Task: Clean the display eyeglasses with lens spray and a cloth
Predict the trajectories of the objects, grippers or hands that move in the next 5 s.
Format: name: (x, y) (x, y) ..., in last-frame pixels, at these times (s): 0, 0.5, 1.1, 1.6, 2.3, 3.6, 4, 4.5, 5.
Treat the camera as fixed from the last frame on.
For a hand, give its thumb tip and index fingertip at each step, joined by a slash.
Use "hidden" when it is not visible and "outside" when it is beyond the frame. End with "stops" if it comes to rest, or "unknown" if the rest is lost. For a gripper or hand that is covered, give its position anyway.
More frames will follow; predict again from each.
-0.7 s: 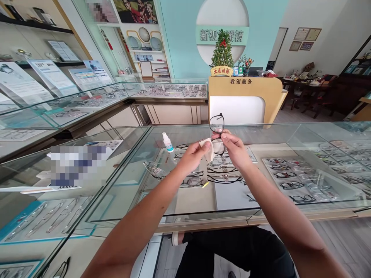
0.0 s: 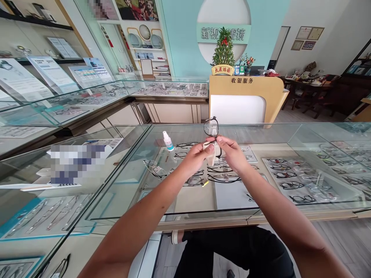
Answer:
black-framed eyeglasses: (213, 137) (213, 137) (214, 137) (211, 137) (215, 137) (215, 138) (216, 137) (230, 126) (219, 140)
beige cleaning cloth: (210, 152) (211, 152) (213, 153) (210, 151) (213, 151) (214, 155) (215, 155) (197, 147) (194, 145)
left hand: (215, 145)/(215, 149) (221, 154)/(219, 145) (215, 144)/(214, 151) (214, 144)/(213, 148) (223, 155)/(219, 145) (221, 149)/(216, 149) (211, 140)/(204, 155) (201, 134)/(197, 142) (213, 147)/(200, 129)
right hand: (217, 138)/(207, 141) (217, 137)/(208, 141) (215, 138)/(207, 141) (219, 137)/(202, 143) (217, 137)/(208, 142) (216, 137)/(207, 140) (216, 138)/(209, 140) (234, 126)/(228, 133) (220, 139)/(220, 152)

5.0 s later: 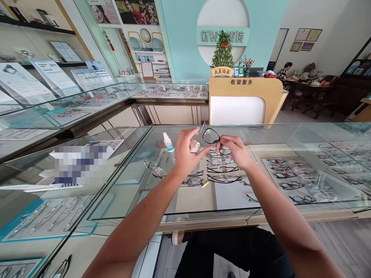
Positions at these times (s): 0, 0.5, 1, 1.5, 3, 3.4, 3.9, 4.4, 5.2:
black-framed eyeglasses: (219, 141) (218, 144) (212, 137) (200, 61) (208, 69) (208, 71) (212, 76) (213, 74) (203, 72)
beige cleaning cloth: (194, 146) (197, 148) (187, 145) (154, 102) (169, 102) (170, 103) (175, 105) (175, 105) (170, 100)
left hand: (212, 147)/(199, 130) (214, 152)/(205, 131) (207, 143)/(192, 127) (194, 85)/(133, 39) (195, 93)/(163, 61) (198, 93)/(165, 58) (204, 96)/(168, 60) (204, 94)/(170, 57) (195, 92)/(163, 58)
right hand: (219, 139)/(219, 152) (220, 143)/(220, 156) (233, 136)/(231, 126) (219, 92)/(261, 20) (224, 91)/(247, 49) (228, 92)/(244, 51) (227, 94)/(242, 60) (229, 93)/(245, 58) (227, 93)/(239, 50)

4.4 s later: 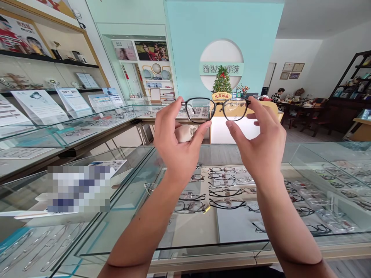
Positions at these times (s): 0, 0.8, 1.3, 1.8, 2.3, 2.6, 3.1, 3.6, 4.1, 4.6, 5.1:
black-framed eyeglasses: (217, 109) (209, 107) (209, 108) (210, 108) (212, 110) (212, 110) (206, 107) (205, 107) (212, 111) (215, 112) (213, 140)
beige cleaning cloth: (185, 134) (180, 128) (180, 128) (180, 129) (182, 131) (183, 132) (177, 128) (178, 127) (181, 132) (185, 131) (189, 151)
left hand: (209, 124)/(183, 98) (201, 121)/(177, 97) (203, 121)/(176, 98) (204, 122)/(177, 99) (206, 124)/(178, 99) (207, 124)/(177, 98) (200, 119)/(174, 94) (200, 118)/(173, 91) (206, 123)/(174, 97) (208, 124)/(182, 101) (208, 146)/(191, 131)
right hand: (231, 122)/(243, 96) (230, 123)/(239, 93) (230, 123)/(237, 94) (228, 124)/(237, 97) (230, 121)/(236, 97) (229, 121)/(235, 99) (235, 120)/(233, 98) (244, 118)/(234, 95) (252, 115)/(240, 93) (251, 112)/(240, 97) (234, 135)/(227, 134)

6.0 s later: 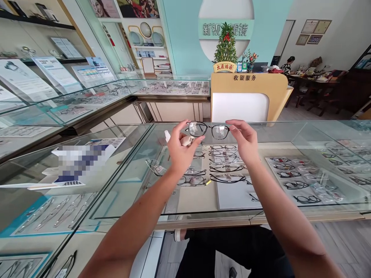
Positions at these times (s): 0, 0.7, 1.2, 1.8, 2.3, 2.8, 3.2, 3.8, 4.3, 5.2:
black-framed eyeglasses: (209, 130) (216, 140) (218, 135) (205, 135) (196, 149) (193, 146) stops
beige cleaning cloth: (186, 141) (195, 145) (191, 144) (195, 156) (187, 149) (187, 152) (187, 154) (188, 151) (188, 141) (196, 155)
thin-framed eyeglasses with light temples: hidden hidden hidden hidden hidden (188, 160) (188, 159) (192, 154) (199, 142) (211, 139)
left hand: (203, 137)/(187, 122) (214, 147)/(203, 127) (208, 138)/(194, 123) (209, 138)/(207, 140) (195, 155)/(192, 155) unknown
right hand: (230, 127)/(226, 124) (219, 137)/(215, 141) (221, 131)/(218, 137) (211, 143)/(204, 139) (221, 135)/(229, 146) (219, 138)/(233, 149) (218, 139)/(232, 150) (216, 140)/(230, 151) (217, 139)/(231, 149) (218, 135)/(230, 150)

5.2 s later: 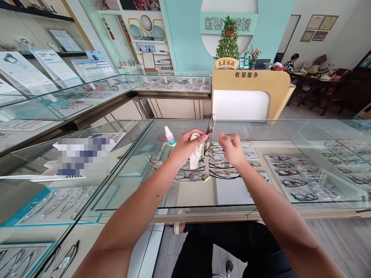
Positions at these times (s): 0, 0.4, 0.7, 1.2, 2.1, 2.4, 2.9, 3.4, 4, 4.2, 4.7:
beige cleaning cloth: (195, 151) (195, 150) (195, 150) (193, 150) (191, 150) (196, 152) (193, 148) (186, 143) (201, 152) (205, 155) (209, 160)
thin-framed eyeglasses with light temples: (210, 134) (209, 134) (208, 134) (207, 133) (205, 131) (210, 135) (202, 129) (189, 121) (210, 132) (223, 123) (224, 123)
left hand: (209, 135)/(205, 137) (209, 136)/(205, 136) (210, 137)/(206, 137) (208, 135)/(204, 136) (206, 134)/(203, 136) (210, 138)/(207, 140) (204, 132)/(201, 134) (195, 125)/(191, 128) (210, 137)/(209, 134) (208, 148)/(211, 137) unknown
right hand: (217, 132)/(229, 147) (209, 137)/(212, 140) (208, 136)/(212, 140) (211, 134)/(214, 138) (229, 127)/(228, 127) (213, 135)/(218, 129) (220, 137)/(220, 129) (216, 134)/(216, 134) (208, 140)/(208, 135) (218, 131)/(219, 127) (219, 130)/(220, 127)

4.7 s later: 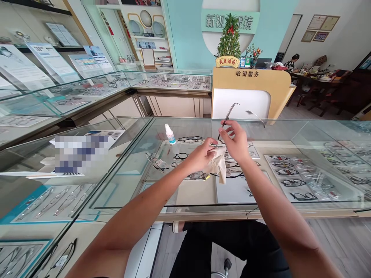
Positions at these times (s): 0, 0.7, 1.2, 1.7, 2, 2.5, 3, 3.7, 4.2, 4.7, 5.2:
beige cleaning cloth: (210, 159) (214, 166) stops
thin-framed eyeglasses with light temples: (227, 120) (226, 121) (227, 121) (221, 123) (220, 124) (211, 132) (206, 136) (216, 126) (219, 125) stops
small white spray bottle: (170, 134) (170, 134) (168, 132) (190, 127) (188, 129) (188, 131) (193, 133) (200, 136) (173, 125) (170, 130) (169, 132)
right hand: (220, 129)/(221, 125) (221, 128)/(219, 125) (222, 128)/(219, 125) (218, 128)/(215, 128) (216, 129)/(213, 128) (210, 136)/(205, 136) (206, 140)/(199, 143) (217, 128)/(210, 128) (220, 127)/(213, 129) stops

